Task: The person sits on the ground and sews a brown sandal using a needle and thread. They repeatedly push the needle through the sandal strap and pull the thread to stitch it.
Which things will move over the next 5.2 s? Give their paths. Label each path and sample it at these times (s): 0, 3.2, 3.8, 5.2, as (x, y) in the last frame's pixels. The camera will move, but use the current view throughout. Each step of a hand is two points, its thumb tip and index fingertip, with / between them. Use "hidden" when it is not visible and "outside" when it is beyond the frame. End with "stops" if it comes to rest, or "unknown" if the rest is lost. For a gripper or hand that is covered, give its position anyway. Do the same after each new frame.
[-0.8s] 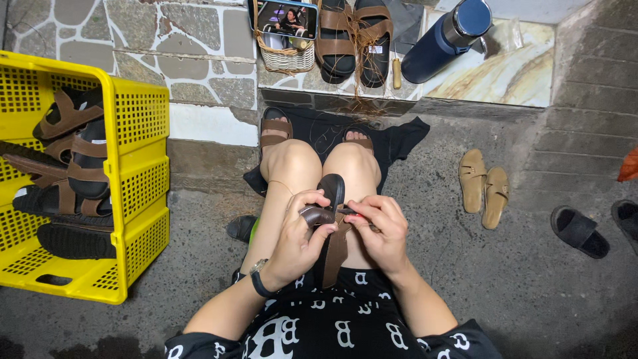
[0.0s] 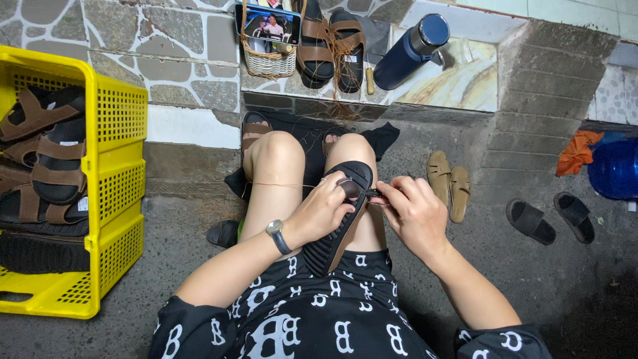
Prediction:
brown sandal with black sole: (339, 219) (324, 202) (326, 200) (318, 214)
wooden-handled sewing awl: hidden hidden (355, 258) (353, 274)
left hand: (357, 213)/(352, 204) (345, 276)/(324, 214) (341, 278)/(324, 217) (299, 246)/(301, 215)
right hand: (378, 202)/(379, 191) outside (357, 272)/(346, 257) (351, 260)/(343, 250)

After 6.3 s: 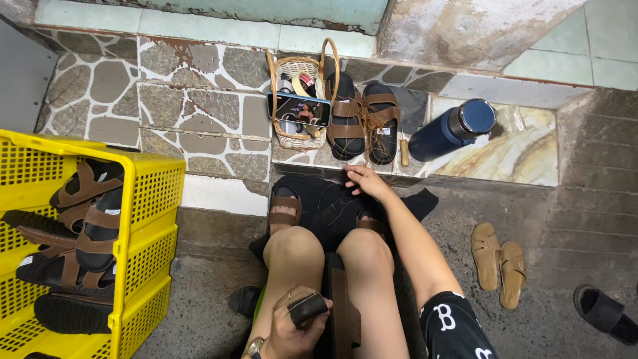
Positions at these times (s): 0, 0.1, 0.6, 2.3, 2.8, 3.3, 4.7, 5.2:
left hand: (327, 314)/(328, 307) (327, 317)/(329, 308) (331, 318)/(334, 311) (298, 238)/(299, 206) (309, 91)/(321, 90) (21, 348)/outside outside outside

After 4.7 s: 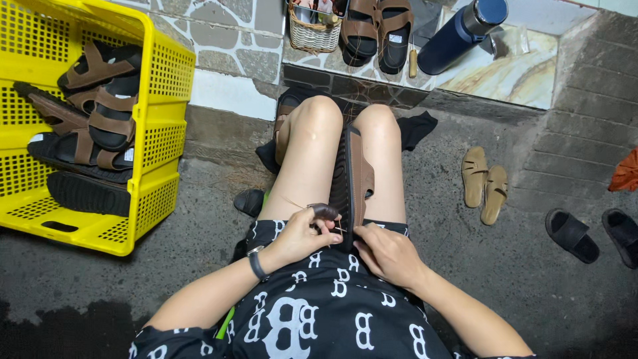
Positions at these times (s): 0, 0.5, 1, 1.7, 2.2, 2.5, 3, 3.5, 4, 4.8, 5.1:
wooden-handled sewing awl: (365, 235) (384, 243) (383, 241) (381, 239) (383, 240) (383, 240) (383, 240) (383, 240) (386, 247) (381, 250) (379, 251)
brown sewing thread: (324, 227) (325, 229) (445, 217) (339, 230) (337, 230) (334, 225) (337, 230) (340, 235) (356, 236) (435, 237) (357, 240)
left hand: (340, 244)/(339, 221) (346, 250)/(336, 235) (337, 239)/(336, 234) (353, 245)/(343, 204) (350, 244)/(349, 207) (353, 241)/(347, 210) (345, 250)/(353, 246) (350, 239)/(348, 234) (351, 253)/(348, 253) (345, 249)/(326, 230) (339, 232)/(329, 250)
right hand: (358, 249)/(356, 235) (375, 255)/(364, 240) (536, 227)/(538, 204) (374, 252)/(362, 236) (381, 251)/(364, 235) (366, 245)/(358, 230) (363, 248)/(367, 238) (373, 253)/(361, 237) (366, 256)/(367, 236) (531, 267)/(540, 270) (368, 267)/(368, 233)

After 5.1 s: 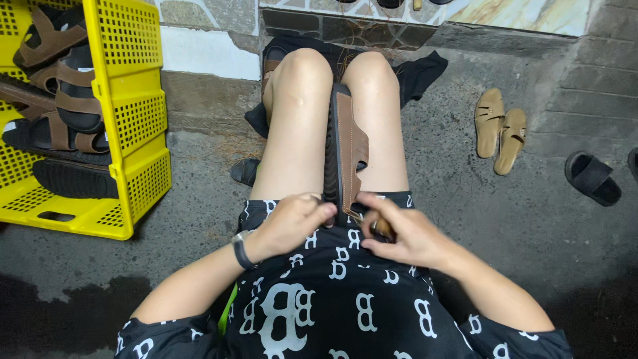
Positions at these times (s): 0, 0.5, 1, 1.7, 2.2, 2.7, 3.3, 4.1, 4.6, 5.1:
wooden-handled sewing awl: (380, 226) (387, 226) (382, 205) (378, 210) hidden hidden hidden (382, 227) (390, 253) hidden
brown sewing thread: (355, 216) (351, 217) (300, 188) (277, 178) (276, 182) (277, 182) (336, 208) (358, 216) (363, 234) (361, 213)
left hand: (334, 211)/(325, 229) (323, 210)/(319, 217) (277, 172)/(256, 168) (342, 216)/(338, 188) (346, 215)/(341, 187) (347, 213)/(331, 205) (336, 220)/(332, 201) (356, 237)/(352, 234) (359, 240)/(352, 227) (344, 218)/(318, 227)
right hand: (368, 244)/(366, 208) (366, 227)/(359, 225) (372, 221)/(360, 203) (377, 221)/(356, 205) (356, 218)/(353, 205) (362, 217)/(355, 205) (356, 221)/(353, 209) (367, 234)/(363, 219) (377, 258)/(374, 257) (463, 201)/(449, 180)

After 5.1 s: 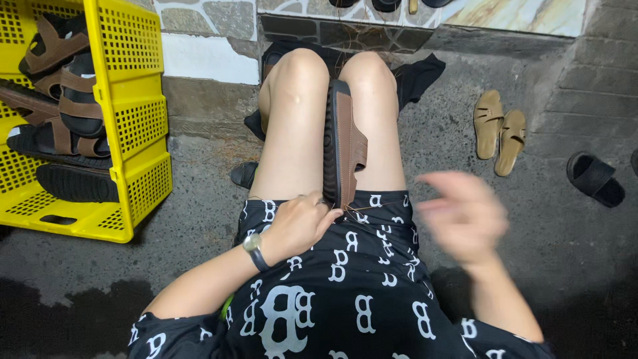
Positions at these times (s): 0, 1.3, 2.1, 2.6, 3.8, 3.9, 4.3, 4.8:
wooden-handled sewing awl: hidden (375, 205) hidden hidden hidden hidden (380, 224) (383, 216)
brown sewing thread: (359, 212) (294, 188) (267, 186) hidden (354, 215) (474, 192) (361, 205) (373, 183)
left hand: (342, 217)/(316, 226) (275, 168)/(264, 155) (343, 204)/(338, 183) (334, 212)/(344, 206) (341, 226)/(324, 229) (344, 227)/(328, 220) (336, 211)/(317, 221) (332, 209)/(325, 208)
right hand: (460, 199)/(447, 179) (372, 215)/(355, 202) (358, 212)/(352, 201) (363, 216)/(367, 205) (397, 231)/(393, 235) (512, 225)/(506, 230) (364, 229)/(360, 215) (362, 217)/(357, 217)

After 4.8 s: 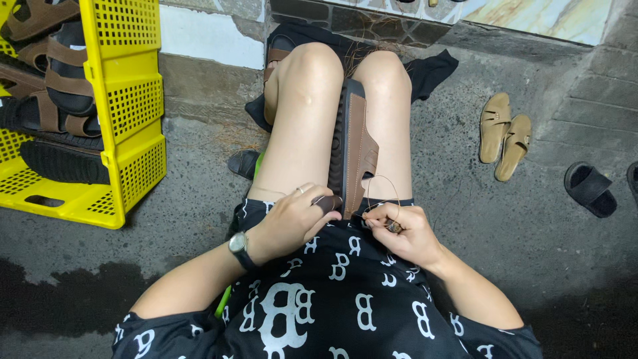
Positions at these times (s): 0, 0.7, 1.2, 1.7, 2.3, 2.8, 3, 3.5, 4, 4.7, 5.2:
wooden-handled sewing awl: (391, 225) (388, 215) (386, 209) hidden hidden hidden hidden (387, 214) (389, 216) (390, 220) (398, 228)
brown sewing thread: (382, 189) (324, 197) (355, 216) (346, 224) (348, 232) (349, 230) (346, 226) (349, 209) (359, 213) (369, 205) (376, 208)
left hand: (339, 216)/(331, 213) (322, 195)/(306, 162) (350, 221)/(341, 183) (356, 215)/(345, 187) (361, 222)/(352, 183) (354, 218)/(346, 182) (348, 220)/(333, 214) (349, 215)/(347, 199) (356, 224)/(355, 218) (350, 233)/(357, 227) (363, 246)/(365, 242)
right hand: (368, 224)/(364, 224) (422, 219)/(418, 199) (381, 222)/(361, 206) (367, 219)/(362, 205) (375, 221)/(367, 207) (366, 216)/(359, 202) (366, 218)/(367, 207) (379, 223)/(368, 210) (406, 224)/(407, 219) (371, 230)/(372, 224) (377, 242)/(375, 229)

